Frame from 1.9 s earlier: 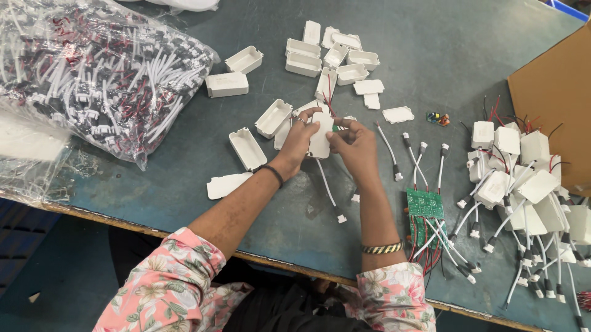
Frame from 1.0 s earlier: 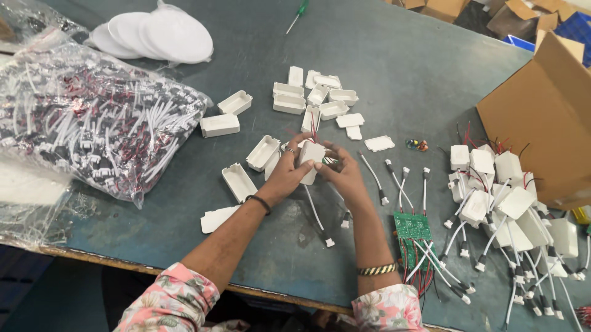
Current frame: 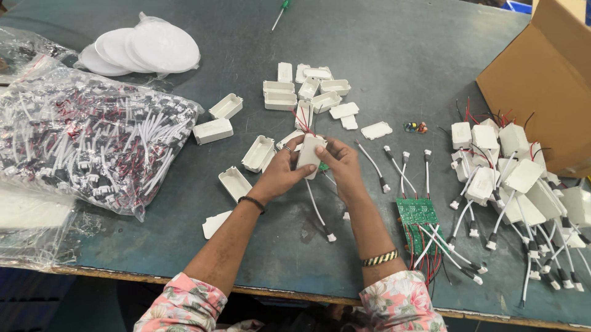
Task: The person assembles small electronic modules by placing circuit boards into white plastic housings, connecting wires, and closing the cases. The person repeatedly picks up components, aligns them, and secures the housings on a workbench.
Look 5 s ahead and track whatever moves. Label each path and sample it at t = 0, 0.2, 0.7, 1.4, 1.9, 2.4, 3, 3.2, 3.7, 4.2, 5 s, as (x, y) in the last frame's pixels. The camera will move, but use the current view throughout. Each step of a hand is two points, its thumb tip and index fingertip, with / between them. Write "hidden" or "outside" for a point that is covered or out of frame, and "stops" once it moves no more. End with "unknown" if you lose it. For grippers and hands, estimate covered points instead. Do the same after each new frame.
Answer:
white plastic housing with lid and cable: (309, 155) (314, 156) (319, 149) (482, 139) (496, 152) stops
white plastic housing: (258, 153) (258, 153) (258, 153) (258, 153) (258, 153) (254, 145) (252, 133) (258, 134) (299, 176) (299, 185) (304, 183)
small green circuit board with wires: hidden hidden hidden (354, 171) (358, 156) (363, 138) (352, 146) (349, 146) (309, 183) (304, 189) (303, 184)
small green circuit board with wires: (324, 166) (322, 165) (316, 163) (310, 160) stops
left hand: (313, 168)/(309, 138) (315, 167)/(311, 138) (312, 163)/(301, 129) (304, 159)/(302, 148) (304, 161)/(302, 154) (260, 145)/(241, 136) (239, 124)/(258, 123) (254, 131)/(262, 128) (304, 170)/(310, 159) (306, 159)/(314, 171) (304, 156)/(320, 170)
right hand: (318, 148)/(315, 138) (315, 148)/(314, 135) (333, 135)/(324, 125) (481, 126)/(479, 121) (346, 170)/(356, 157) (357, 141)/(367, 132) (350, 148)/(360, 135) (349, 149)/(356, 134) (316, 186)/(313, 171) (306, 184)/(305, 177) (309, 180)/(311, 175)

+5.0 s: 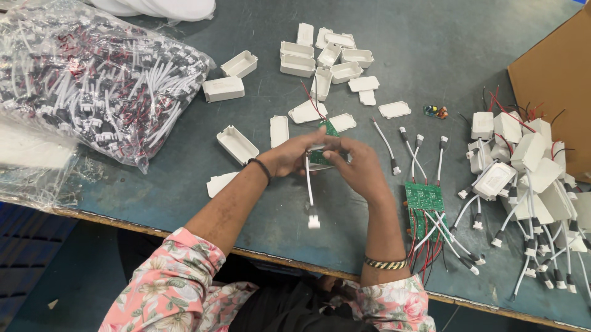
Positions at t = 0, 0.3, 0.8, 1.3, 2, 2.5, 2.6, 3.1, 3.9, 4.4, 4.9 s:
white plastic housing: (319, 157) (320, 158) (324, 161) (329, 160) (334, 154) (330, 152) (334, 163) (336, 170) (332, 168) (335, 162) (306, 121)
small green circuit board with wires: (319, 158) (320, 160) (322, 166) (324, 163) (337, 158) (332, 149) (336, 163) (337, 170) (332, 169) (335, 162) (307, 122)
left hand: (323, 129)/(337, 145) (328, 134)/(339, 148) (328, 146)/(338, 150) (328, 146)/(337, 155) (337, 150)/(341, 131) (333, 149)/(338, 128) (335, 157)/(342, 138) (339, 167)/(342, 136) (334, 167)/(344, 124) (337, 159)/(346, 136) (308, 119)/(303, 96)
right hand: (326, 154)/(329, 149) (325, 155)/(328, 151) (328, 155)/(338, 133) (324, 155)/(353, 115) (345, 139)/(354, 119) (342, 134)/(349, 122) (343, 133)/(343, 125) (341, 136)/(336, 138) (340, 137)/(340, 136) (347, 131)/(342, 133) (314, 150)/(324, 141)

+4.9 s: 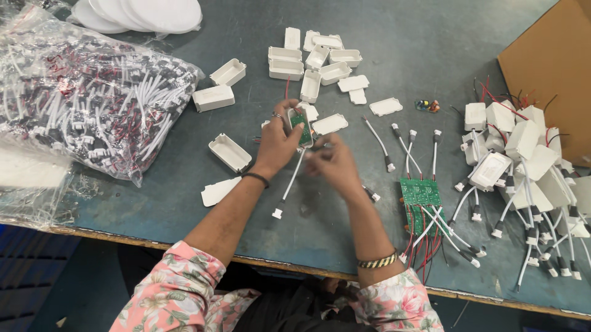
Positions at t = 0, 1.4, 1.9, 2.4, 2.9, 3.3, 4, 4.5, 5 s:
white plastic housing: (299, 126) (214, 92) (223, 101) (233, 102) (272, 119) (294, 130) (294, 127) (309, 131) (306, 137)
small green circuit board with wires: (300, 127) (214, 93) (234, 102) (243, 103) (276, 121) hidden hidden hidden hidden
flat white plastic lid: (222, 191) (222, 191) (222, 191) (228, 192) (314, 122) (294, 127) (296, 122) (308, 128) (303, 135)
left hand: (301, 124)/(294, 101) (213, 88)/(202, 69) (232, 95)/(221, 68) (239, 98)/(231, 74) (275, 115)/(262, 97) (281, 116)/(282, 110) (299, 127)/(289, 106) (305, 128)/(301, 109) (303, 122)/(298, 105)
right hand: (309, 154)/(319, 145) (304, 153)/(304, 146) (246, 210)/(237, 197) (237, 202)/(231, 185) (311, 138)/(323, 123) (294, 143)/(302, 128) (295, 144)/(304, 126) (313, 129)/(316, 114) (306, 141)/(303, 126)

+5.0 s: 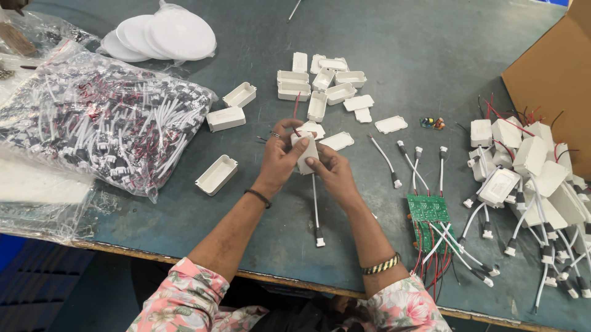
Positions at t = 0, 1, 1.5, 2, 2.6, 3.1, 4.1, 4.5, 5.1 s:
white plastic housing: (306, 154) (298, 168) (523, 137) (554, 147) stops
flat white plastic lid: (305, 152) (298, 166) (522, 134) hidden hidden (560, 144) stops
green circuit board panel with cables: (428, 207) (428, 207) (428, 207) (427, 205) (360, 112) (326, 117) (338, 153) (351, 151) (344, 151)
small green circuit board with wires: (418, 233) (418, 233) (418, 233) hidden hidden (320, 141) (300, 152) (318, 136) (313, 137)
small green circuit board with wires: (429, 234) (429, 234) (429, 234) hidden hidden hidden (301, 162) (316, 150) (310, 149)
small green circuit board with wires: hidden hidden hidden hidden hidden hidden (302, 173) (313, 164) (308, 162)
left hand: (305, 140)/(300, 124) (277, 120)/(288, 108) (304, 130)/(302, 120) (283, 120)/(284, 116) (328, 178)/(326, 129) (286, 144)/(308, 119) (288, 158)/(303, 149) (270, 136)/(303, 132) (303, 157)/(308, 142)
right hand: (308, 158)/(306, 144) (297, 175)/(296, 187) (520, 153)/(511, 161) (419, 222)/(445, 187) (373, 105)/(365, 107) (339, 144)/(334, 125) (370, 137)/(360, 129) (354, 147)/(349, 142) (346, 146)/(344, 138)

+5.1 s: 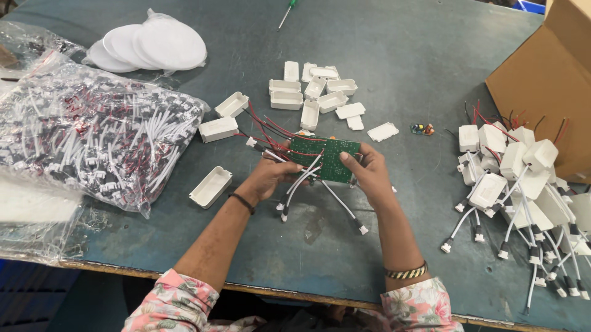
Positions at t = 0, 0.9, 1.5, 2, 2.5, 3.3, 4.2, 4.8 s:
green circuit board panel with cables: (340, 160) (340, 170) (337, 169) (335, 168) (334, 167) (338, 172) (384, 175) (384, 174)
small green circuit board with wires: (308, 147) (308, 156) (303, 160) (299, 163) (297, 161) (292, 159) (267, 143) (287, 138)
small green circuit board with wires: (307, 159) (307, 170) (303, 172) (300, 173) (299, 171) (293, 171) (271, 156) (295, 149)
small green circuit board with wires: (305, 172) (303, 186) (301, 184) (301, 183) (300, 180) (297, 184) (276, 171) (305, 160)
left hand: (299, 166)/(305, 151) (285, 162)/(305, 146) (302, 170)/(308, 166) (309, 168)/(311, 163) (309, 163)/(308, 153) (304, 164)/(307, 160) (277, 148)/(280, 147) (293, 158)/(297, 138)
right hand: (341, 155)/(339, 148) (340, 165)/(335, 158) (333, 164)/(334, 154) (328, 168)/(332, 151) (325, 165)/(336, 153) (335, 170)/(335, 159) (380, 165)/(392, 158) (333, 171)/(330, 153)

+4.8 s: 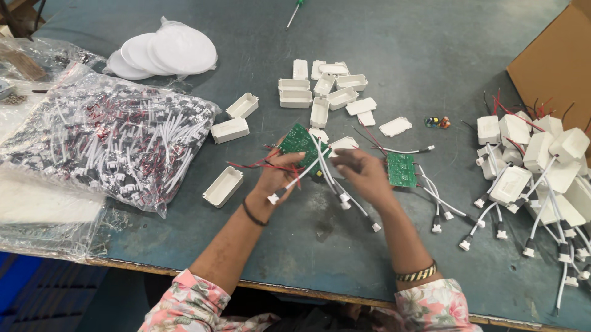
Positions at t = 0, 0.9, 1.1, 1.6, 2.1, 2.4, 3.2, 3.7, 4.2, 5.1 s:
green circuit board panel with cables: (401, 170) (401, 170) (401, 170) (401, 170) (401, 170) (401, 170) (401, 170) (401, 170) (401, 170) (388, 165)
small green circuit board with wires: (295, 136) (316, 149) (303, 158) (298, 164) (302, 160) (284, 154) (304, 162) (312, 163) (298, 164) (311, 194)
small green circuit board with wires: (303, 147) (330, 153) (316, 161) (313, 166) (316, 157) (299, 155) (318, 162) (324, 162) (328, 163) (338, 181)
small green circuit board with wires: (312, 157) (344, 159) (330, 164) (327, 165) (331, 157) (337, 160) hidden hidden hidden (326, 168)
left hand: (301, 155)/(304, 136) (268, 151)/(289, 131) (300, 164)/(302, 144) (311, 170)/(311, 165) (314, 166)/(307, 159) (300, 160)/(300, 152) (314, 169)/(315, 161) (318, 168)/(313, 169) (304, 160)/(308, 149) (306, 162)/(299, 144)
right hand: (342, 168)/(338, 150) (342, 160)/(338, 148) (330, 165)/(327, 153) (323, 168)/(319, 160) (328, 165)/(332, 162) (333, 163)/(330, 158) (323, 170)/(315, 155) (327, 166)/(328, 154) (325, 166)/(326, 148) (375, 183)/(388, 144)

